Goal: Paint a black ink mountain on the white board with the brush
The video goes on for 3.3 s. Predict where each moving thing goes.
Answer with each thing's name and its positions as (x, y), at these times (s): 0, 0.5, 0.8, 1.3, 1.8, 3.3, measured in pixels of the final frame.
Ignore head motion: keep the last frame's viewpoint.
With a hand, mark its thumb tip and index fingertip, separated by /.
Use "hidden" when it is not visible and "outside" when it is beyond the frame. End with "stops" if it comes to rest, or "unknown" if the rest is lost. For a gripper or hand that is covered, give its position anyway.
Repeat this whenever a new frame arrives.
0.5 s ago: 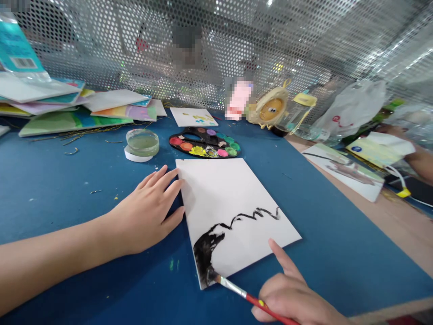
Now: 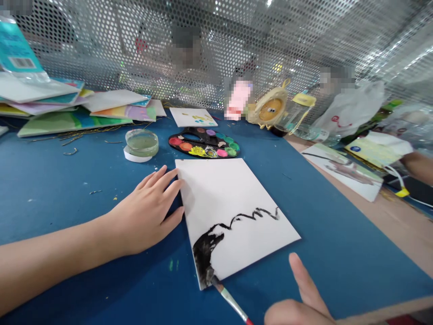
red-handled paintbrush: hidden (337, 232) (349, 73) (248, 89) (235, 104) hidden

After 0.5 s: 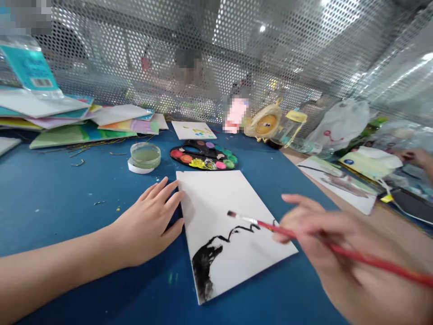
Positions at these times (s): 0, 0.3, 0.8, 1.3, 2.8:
red-handled paintbrush: (318, 242) (317, 111) (242, 110) (231, 122) hidden
right hand: (290, 234)/(288, 242) (237, 126)/(237, 131) (216, 119)/(214, 126) (208, 125)/(208, 131) unknown

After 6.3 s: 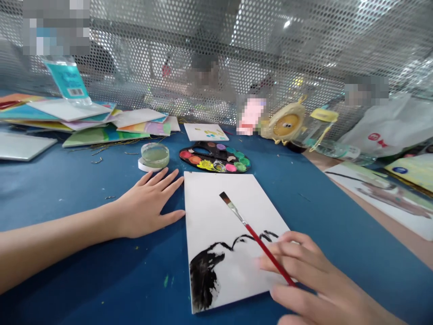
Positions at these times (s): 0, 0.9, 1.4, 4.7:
red-handled paintbrush: (266, 250) (322, 246) (336, 297) hidden
right hand: (282, 324)/(277, 300) (344, 285)/(269, 206) (303, 297)/(289, 304) unknown

